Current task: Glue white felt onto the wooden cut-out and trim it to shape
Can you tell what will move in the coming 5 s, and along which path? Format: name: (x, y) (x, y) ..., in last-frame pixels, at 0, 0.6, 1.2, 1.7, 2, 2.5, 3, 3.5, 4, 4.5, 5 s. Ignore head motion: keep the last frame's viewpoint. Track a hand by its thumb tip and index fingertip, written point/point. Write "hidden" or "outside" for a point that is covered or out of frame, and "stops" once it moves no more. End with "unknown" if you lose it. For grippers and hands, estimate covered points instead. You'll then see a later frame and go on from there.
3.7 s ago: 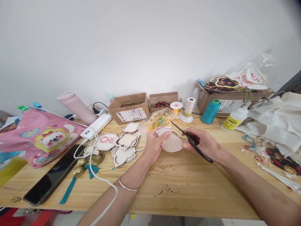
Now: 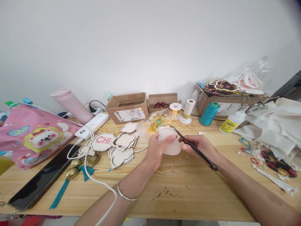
wooden cut-out covered with white felt: (169, 141) (168, 144) (164, 139) stops
left hand: (176, 136)/(174, 133) (177, 138)/(174, 136) (170, 134)/(168, 131) (170, 134)/(168, 131) (170, 133)/(168, 131) (171, 134)/(168, 132) (171, 136)/(169, 134) (171, 137)/(169, 134) (171, 137)/(169, 135) stops
right hand: (180, 148)/(177, 147) (182, 149)/(181, 151) (183, 149)/(180, 152) (182, 146)/(183, 153) (182, 148)/(186, 154) (184, 150)/(189, 154) (187, 152)/(192, 155) (192, 155)/(189, 151) (188, 152)/(191, 153) stops

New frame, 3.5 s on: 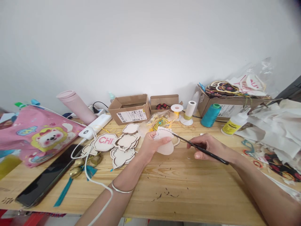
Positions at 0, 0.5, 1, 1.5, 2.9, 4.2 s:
right hand: (193, 157)/(190, 152) (189, 153)/(192, 155) (190, 154)/(195, 157) (189, 154)/(193, 155) (187, 156)/(184, 153) (188, 154)/(187, 155)

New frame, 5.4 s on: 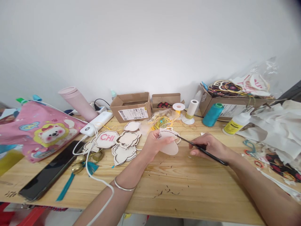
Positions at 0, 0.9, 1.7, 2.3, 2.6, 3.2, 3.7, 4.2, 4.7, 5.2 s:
black scissors: (200, 148) (195, 144) (201, 131) (196, 135) (197, 133) (195, 135) (197, 138) (199, 142) (201, 145) (203, 146)
wooden cut-out covered with white felt: (168, 142) (174, 142) (169, 136) (174, 142) (173, 143) (174, 136) (159, 125) (162, 127) (168, 130) (168, 131)
left hand: (175, 138)/(174, 137) (182, 143)/(181, 144) (172, 133)/(173, 130) (177, 139)/(175, 132) (176, 141)/(175, 135) (177, 135)/(174, 128) (158, 123)/(153, 117) (162, 124)/(158, 120) (168, 127)/(164, 123) (170, 128)/(166, 125)
right hand: (190, 154)/(193, 154) (183, 142)/(186, 134) (194, 131)/(192, 125) (187, 136)/(186, 130) (188, 136)/(186, 129) (188, 136)/(187, 130) (197, 133)/(184, 136) unknown

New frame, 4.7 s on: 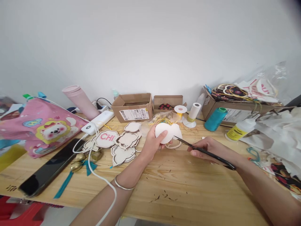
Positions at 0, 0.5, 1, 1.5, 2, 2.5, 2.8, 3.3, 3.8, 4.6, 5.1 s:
right hand: (190, 153)/(192, 159) (192, 156)/(201, 161) (192, 156)/(204, 160) (192, 154)/(206, 157) (192, 157)/(207, 157) (192, 158)/(206, 158) (191, 159)/(206, 158) (190, 158)/(203, 159) (191, 158)/(197, 159) (196, 157)/(191, 158) (195, 160)/(193, 160)

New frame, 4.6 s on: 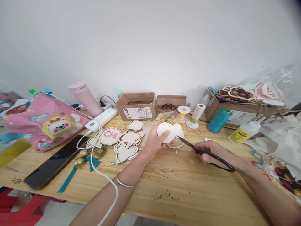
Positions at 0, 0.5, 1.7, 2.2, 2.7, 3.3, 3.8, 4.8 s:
right hand: (200, 157)/(194, 158) (200, 160)/(196, 160) (195, 155)/(207, 160) (195, 156)/(210, 159) (195, 156)/(210, 159) (194, 158)/(209, 159) (194, 157)/(211, 160) (196, 159)/(203, 160)

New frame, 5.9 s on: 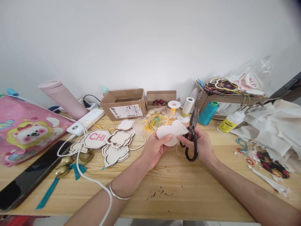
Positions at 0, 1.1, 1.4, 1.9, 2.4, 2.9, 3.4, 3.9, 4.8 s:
black scissors: (191, 135) (199, 129) (198, 133) (193, 144) stops
wooden cut-out covered with white felt: (171, 132) (170, 143) (168, 140) stops
left hand: (173, 134)/(171, 127) (171, 135)/(170, 133) (167, 132)/(167, 130) (168, 134)/(162, 127) (170, 135)/(163, 129) stops
right hand: (177, 137)/(181, 129) (189, 129)/(191, 124) (188, 135)/(188, 132) (186, 148)/(194, 150) (187, 145)/(191, 146) (190, 144)/(192, 144) (189, 144)/(192, 142) (188, 143)/(194, 147) (186, 145)/(191, 146)

